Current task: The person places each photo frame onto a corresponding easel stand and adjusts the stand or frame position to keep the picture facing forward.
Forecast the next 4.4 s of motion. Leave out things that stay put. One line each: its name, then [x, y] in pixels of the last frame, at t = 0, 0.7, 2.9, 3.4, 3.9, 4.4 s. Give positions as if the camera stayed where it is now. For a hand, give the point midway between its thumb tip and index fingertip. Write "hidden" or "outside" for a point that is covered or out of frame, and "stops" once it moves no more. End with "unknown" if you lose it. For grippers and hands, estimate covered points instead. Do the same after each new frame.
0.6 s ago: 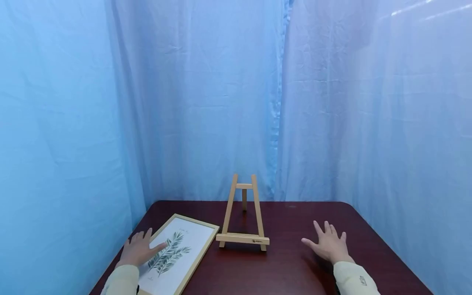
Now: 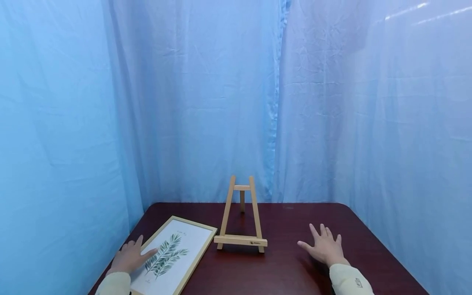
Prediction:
left hand: [154, 243] [149, 247] [141, 252] stops

